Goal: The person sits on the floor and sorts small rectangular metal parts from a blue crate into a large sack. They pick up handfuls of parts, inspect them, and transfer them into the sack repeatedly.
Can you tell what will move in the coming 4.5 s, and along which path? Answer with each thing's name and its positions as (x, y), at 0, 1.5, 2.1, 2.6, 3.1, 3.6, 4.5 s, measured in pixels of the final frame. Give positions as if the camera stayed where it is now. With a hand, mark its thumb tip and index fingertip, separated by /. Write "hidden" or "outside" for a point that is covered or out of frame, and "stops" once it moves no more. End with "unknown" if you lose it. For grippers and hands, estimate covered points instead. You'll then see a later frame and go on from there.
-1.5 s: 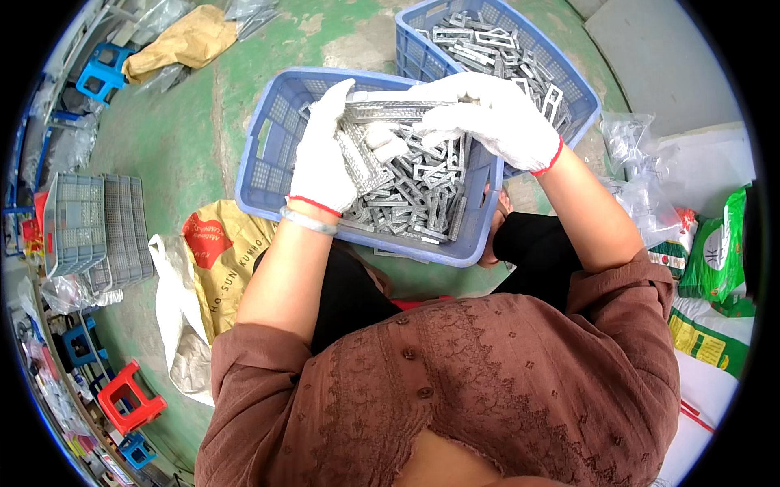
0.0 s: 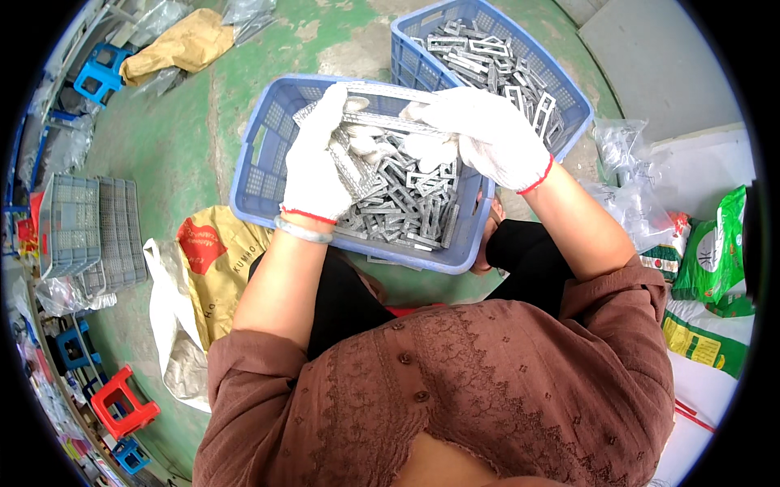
rectangular metal frame part: (345, 158) (362, 153) (362, 152) (363, 153) (367, 152) (363, 151) (353, 150)
rectangular metal frame part: (388, 107) (393, 134) (392, 133) (396, 131) (397, 128) (393, 124) (389, 111)
left hand: (327, 95)/(362, 105) (361, 105)/(392, 108) (358, 108)/(394, 104) (358, 107)/(393, 104) (358, 105)/(395, 103) (341, 116)/(376, 83) (346, 105)/(370, 93)
right hand: (440, 112)/(416, 111) (385, 197)/(392, 161) (399, 187)/(393, 143) (402, 183)/(396, 142) (402, 183)/(407, 161) (425, 151)/(419, 137) (423, 144)/(406, 141)

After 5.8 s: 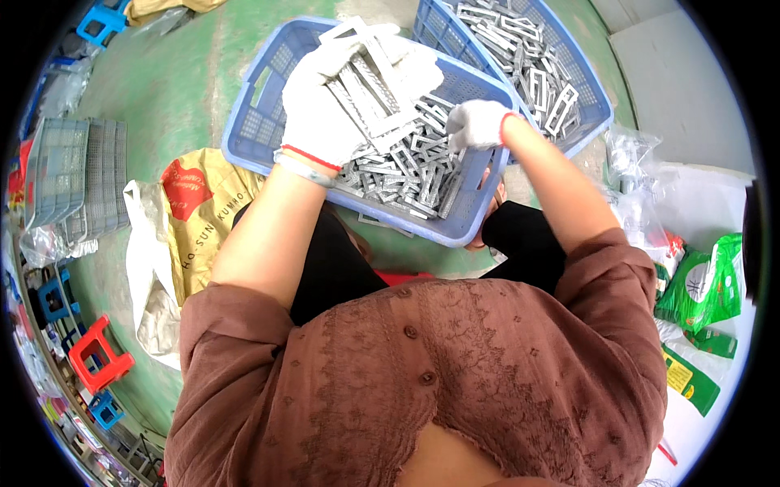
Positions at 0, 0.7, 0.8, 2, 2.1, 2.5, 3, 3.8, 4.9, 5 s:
rectangular metal frame part: (366, 103) (355, 95) (357, 97) (357, 103) (361, 107) (379, 141) (383, 122) (391, 116) (391, 127) (382, 125)
rectangular metal frame part: (366, 71) (354, 72) (355, 75) (360, 96) (364, 99) (382, 131) (384, 111) (393, 106) (402, 120) (392, 117)
rectangular metal frame part: hidden hidden hidden (443, 135) (448, 124) (449, 108) (447, 103) (456, 96) hidden hidden
left hand: (338, 45)/(394, 29) (319, 46)/(369, 26) (331, 44)/(381, 34) (356, 53)/(377, 52) (369, 60)/(387, 60) (388, 74)/(417, 70) (377, 73)/(401, 62) (392, 59)/(415, 61) (385, 65)/(420, 79) (375, 60)/(414, 72)
right hand: (456, 146)/(454, 133) (429, 173)/(429, 170) (433, 176)/(432, 173) (454, 135)/(474, 133) (466, 125)/(486, 125) (497, 117)/(503, 114) (467, 143)/(485, 128) (497, 127)/(504, 105) (563, 268)/(562, 253) (582, 237)/(583, 240)

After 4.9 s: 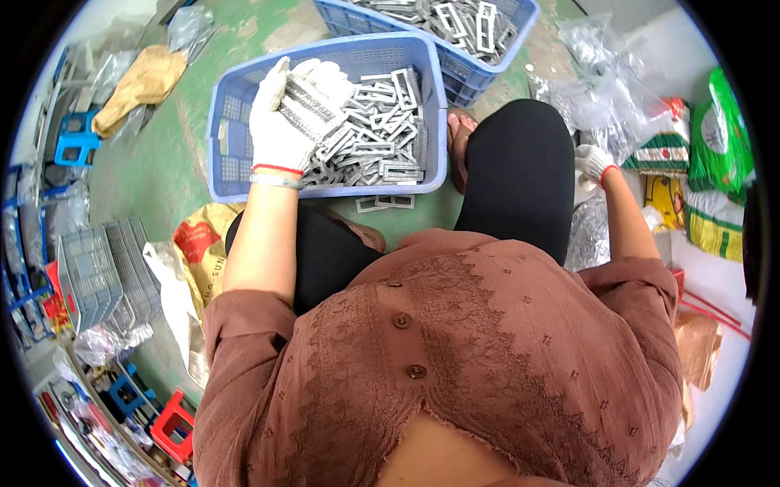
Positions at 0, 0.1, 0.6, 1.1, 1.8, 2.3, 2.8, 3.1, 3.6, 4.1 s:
rectangular metal frame part: (307, 112) (298, 114) (289, 103) (276, 103) (285, 105) (308, 120) (289, 114) (279, 109) (284, 107) (281, 91)
rectangular metal frame part: (312, 102) (302, 104) (291, 94) (276, 96) (285, 99) (306, 112) (288, 106) (272, 101) (279, 100) (275, 85)
rectangular metal frame part: hidden hidden hidden hidden (368, 83) (330, 73) (323, 67) (319, 67) (326, 68) (336, 49)
left hand: (276, 71)/(309, 65) (267, 72)/(299, 63) (250, 65)/(286, 52) (236, 70)/(276, 48) (261, 73)/(278, 63) (294, 75)/(311, 64) (270, 79)/(285, 62) (259, 74)/(271, 47) (250, 75)/(274, 46) (253, 70)/(258, 50)
right hand: (575, 180)/(568, 165) (575, 137)/(578, 140) (421, 72)/(418, 69) (412, 94)/(407, 87) (385, 97)/(388, 89) (354, 77)/(353, 55) (372, 63)/(344, 50) (355, 74)/(330, 39) (348, 91)/(341, 74) (325, 85)/(305, 90)

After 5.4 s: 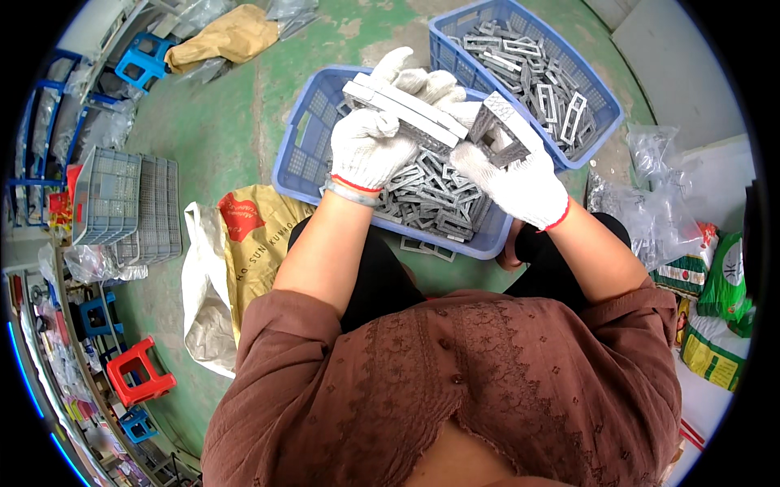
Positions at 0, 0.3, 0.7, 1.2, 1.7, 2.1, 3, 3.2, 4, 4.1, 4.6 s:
rectangular metal frame part: (400, 119) (403, 128) (416, 138) (434, 145) (208, 161) (203, 301) hidden hidden hidden hidden hidden
rectangular metal frame part: (409, 106) (415, 117) (427, 130) (446, 138) (210, 153) (205, 295) hidden hidden hidden hidden hidden
rectangular metal frame part: (502, 130) (505, 134) (476, 109) (459, 131) (214, 145) (209, 290) hidden hidden hidden hidden hidden
rectangular metal frame part: hidden hidden hidden hidden hidden hidden hidden hidden (334, 139) (337, 133) (422, 67)
left hand: (389, 130)/(408, 51) (388, 140)/(425, 58) (408, 145)/(442, 66) (423, 155)/(458, 85) (195, 166)/(208, 107) (197, 301)/(196, 277) (337, 145)/(316, 136) (370, 149)/(337, 142) (337, 152)/(330, 150) (340, 149)/(334, 147) (424, 84)/(440, 71)
right hand: (456, 158)/(452, 112) (467, 172)/(444, 126) (466, 155)/(450, 136) (457, 205)/(456, 150) (495, 148)/(497, 125) (500, 154)/(499, 136) (432, 170)/(441, 163) (424, 181)/(428, 175) (426, 176)/(428, 168) (426, 172)/(428, 163) (484, 87)/(459, 83)

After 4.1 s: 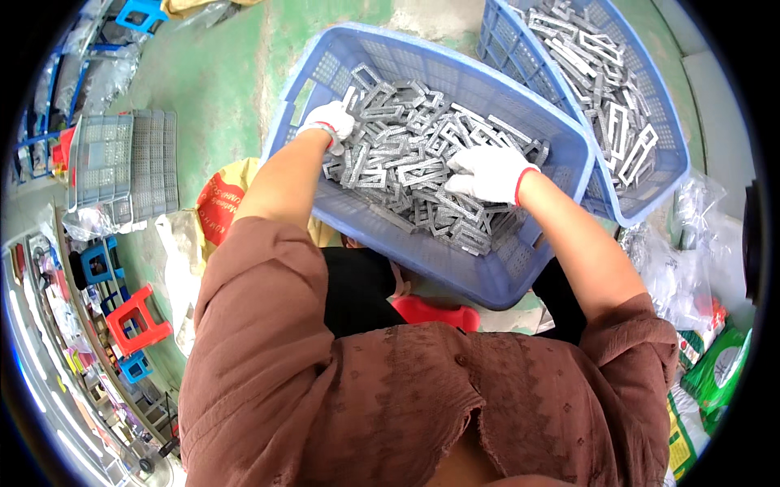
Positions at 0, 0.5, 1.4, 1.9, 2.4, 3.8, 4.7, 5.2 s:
rectangular metal frame part: (347, 102) (482, 93) (421, 167) (445, 185) (452, 228) (481, 284) (506, 228) (416, 185)
rectangular metal frame part: hidden (517, 123) (526, 174) (529, 187) (531, 202) (620, 213) (622, 241) (443, 180)
left hand: (349, 123)/(343, 118) (481, 140)/(511, 97) (461, 192)/(482, 113) (443, 167)/(480, 155) (453, 166)/(503, 167) (425, 222)/(507, 123) (423, 144)/(488, 113) (355, 127)/(438, 89)
right hand: (450, 185)/(455, 167) (581, 162)/(536, 122) (636, 175)/(570, 140) (602, 196)/(568, 139) (617, 184)/(575, 140) (579, 274)/(566, 181) (558, 304)/(582, 177) (408, 257)/(455, 133)

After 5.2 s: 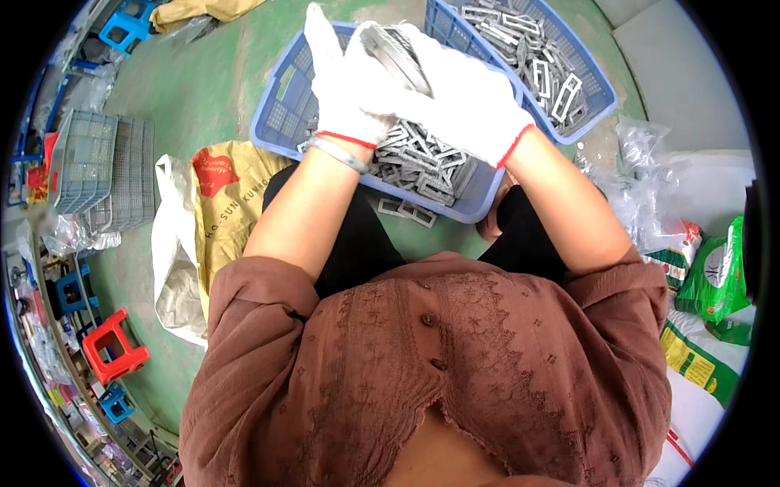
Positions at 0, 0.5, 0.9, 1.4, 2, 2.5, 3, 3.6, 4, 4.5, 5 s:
rectangular metal frame part: (388, 63) (105, 191) hidden hidden hidden hidden hidden hidden hidden hidden hidden
rectangular metal frame part: (403, 58) (112, 191) hidden hidden hidden hidden hidden hidden hidden hidden hidden
rectangular metal frame part: hidden hidden hidden hidden hidden (300, 119) (423, 87) (417, 49) (431, 53) (423, 56) (420, 49)
bunch of rectangular metal frame parts: hidden hidden hidden hidden hidden (415, 106) (468, 62) (489, 98) (462, 112) stops
left hand: (355, 28)/(396, 18) (100, 158)/(99, 128) (150, 233)/(140, 224) (342, 135)/(318, 105) (333, 141)/(320, 126) (300, 112)/(306, 104) (412, 71)/(437, 41) (373, 35)/(388, 13) (435, 78)/(398, 9) (410, 51)/(404, 24) (419, 63)/(406, 38)
right hand: (388, 96)/(407, 40) (380, 95)/(387, 74) (376, 137)/(382, 124) (388, 134)/(394, 128) (389, 124)/(393, 121) (390, 100)/(395, 102) (486, 33)/(455, 30) (498, 84)/(490, 74) (476, 92)/(466, 75) (470, 95)/(461, 83) (467, 97)/(461, 88)

